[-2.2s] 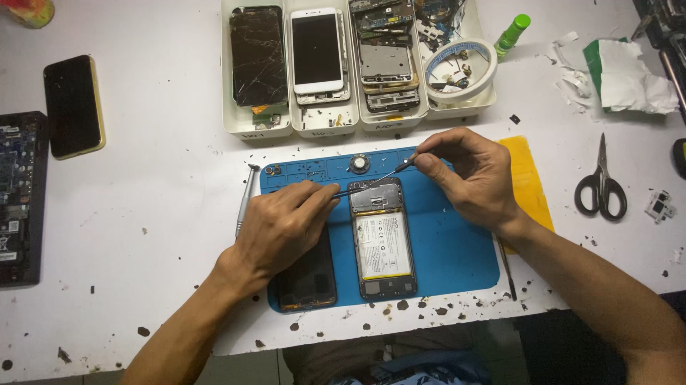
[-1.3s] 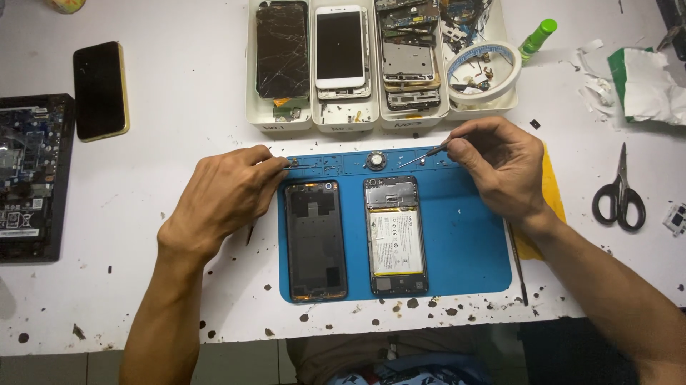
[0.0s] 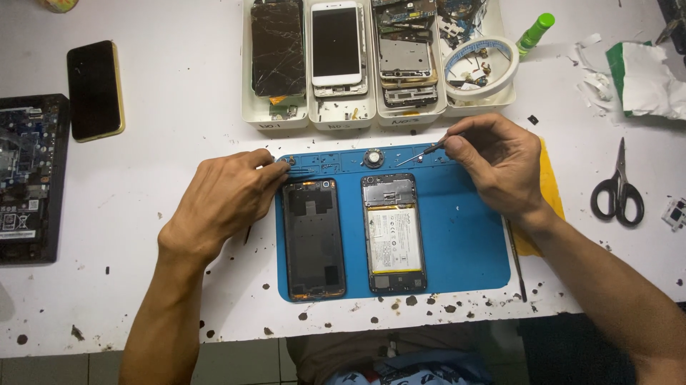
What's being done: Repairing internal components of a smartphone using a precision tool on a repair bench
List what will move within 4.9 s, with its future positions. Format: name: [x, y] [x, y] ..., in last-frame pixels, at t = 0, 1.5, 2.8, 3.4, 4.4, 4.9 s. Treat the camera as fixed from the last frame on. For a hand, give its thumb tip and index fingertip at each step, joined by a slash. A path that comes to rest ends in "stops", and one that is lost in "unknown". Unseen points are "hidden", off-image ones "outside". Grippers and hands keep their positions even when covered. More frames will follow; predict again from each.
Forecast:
black-handled precision screwdriver: [432, 149] [437, 143] [426, 164] [412, 164] stops
dark metal tweezers: [292, 173] [334, 240] [323, 259] stops
left hand: [281, 172]/[281, 177] [317, 236]/[330, 239] [350, 177]/[372, 166] [344, 174]/[373, 168] [346, 171]/[371, 171] [345, 173]/[369, 174]
right hand: [448, 139]/[450, 129] [458, 134]/[457, 126] [426, 167]/[418, 155] [418, 167]/[406, 163] stops

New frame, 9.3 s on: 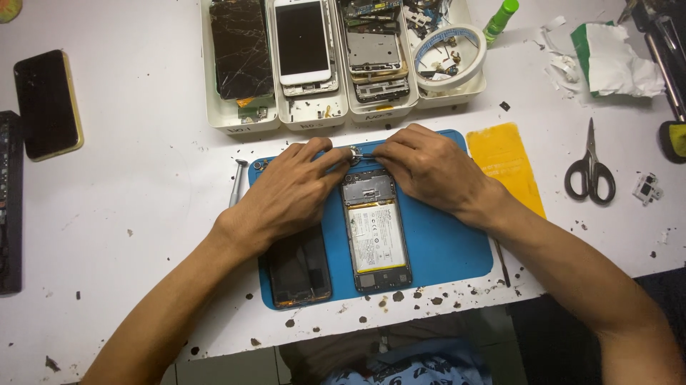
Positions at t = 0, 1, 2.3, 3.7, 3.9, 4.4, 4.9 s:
right hand: [378, 155]/[375, 154] [393, 151]/[389, 151] [394, 153]/[390, 153] [390, 151]/[388, 152] [380, 154]/[375, 155] [392, 152]/[390, 152] [383, 155]/[378, 155]

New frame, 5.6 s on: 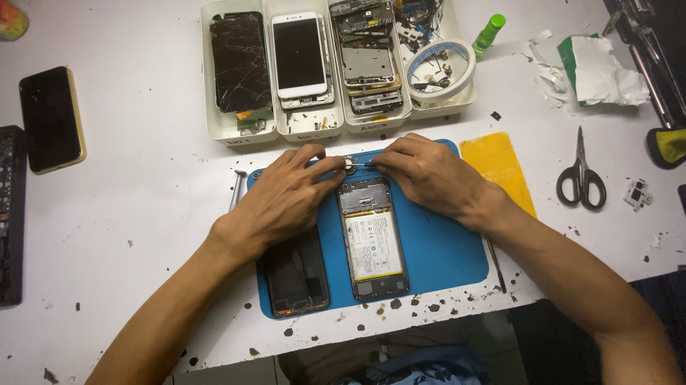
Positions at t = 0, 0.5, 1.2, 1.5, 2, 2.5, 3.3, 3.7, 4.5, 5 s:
black-handled precision screwdriver: [374, 165] [380, 163] [410, 158] [417, 150] [412, 157] [413, 153] [413, 153] [412, 154] [391, 168] [352, 161]
left hand: [319, 180]/[342, 180] [316, 180]/[342, 178] [314, 178]/[342, 172] [271, 160]/[270, 161] [272, 176]/[260, 198] [262, 179]/[262, 191] [257, 192]/[250, 216] [268, 195]/[249, 219] [292, 222]/[300, 212] [399, 296]/[387, 267]
right hand: [381, 164]/[374, 164] [385, 163]/[383, 162] [397, 165]/[399, 165] [404, 155]/[407, 161] [398, 161]/[408, 169] [402, 157]/[413, 167] [402, 156]/[414, 168] [399, 157]/[413, 168] [387, 157]/[381, 160] [339, 170]/[345, 170]

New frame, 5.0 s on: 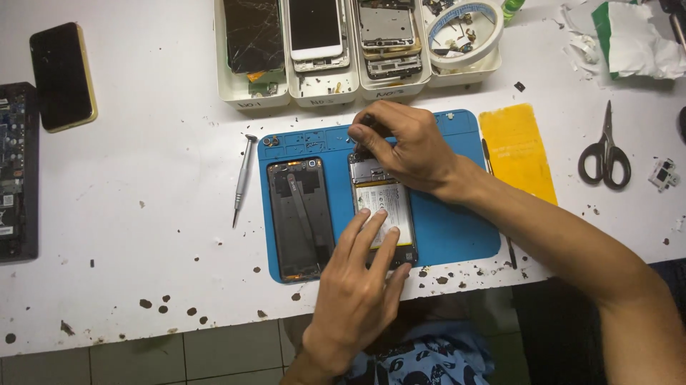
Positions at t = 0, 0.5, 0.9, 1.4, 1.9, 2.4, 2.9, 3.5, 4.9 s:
black-handled precision screwdriver: [366, 124] [364, 128] [362, 132] [351, 141] [350, 141] [349, 143] [349, 140] [348, 138] hidden
left hand: [407, 264]/[397, 234] [414, 261]/[401, 233] [415, 261]/[402, 232] [416, 260]/[405, 231] [413, 268]/[411, 236] [366, 267]/[380, 251] [354, 199]/[365, 186] stops
right hand: [352, 133]/[357, 133] [349, 136]/[354, 137] [344, 142]/[352, 141] [339, 154]/[336, 130] [346, 148]/[332, 122] [343, 150]/[331, 125] [345, 143]/[331, 121] [347, 139]/[332, 121] [350, 138]/[330, 127]

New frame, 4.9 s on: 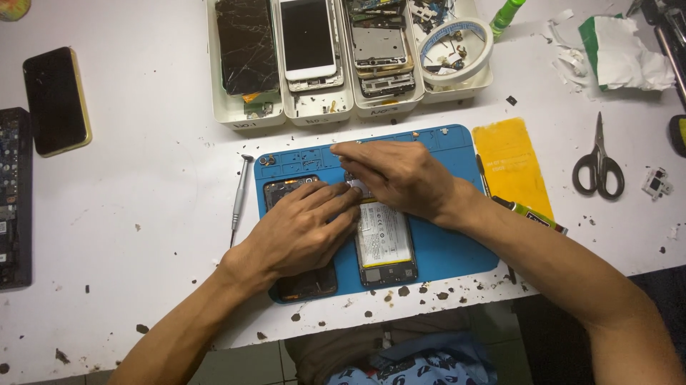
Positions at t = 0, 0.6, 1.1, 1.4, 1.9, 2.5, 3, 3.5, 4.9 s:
right hand: [348, 160]/[328, 150] [349, 164]/[325, 146] [348, 165]/[324, 150] [346, 165]/[322, 152] [352, 160]/[328, 147] [348, 166]/[322, 148] [350, 165]/[330, 147] [349, 163]/[329, 143] [349, 166]/[336, 161]

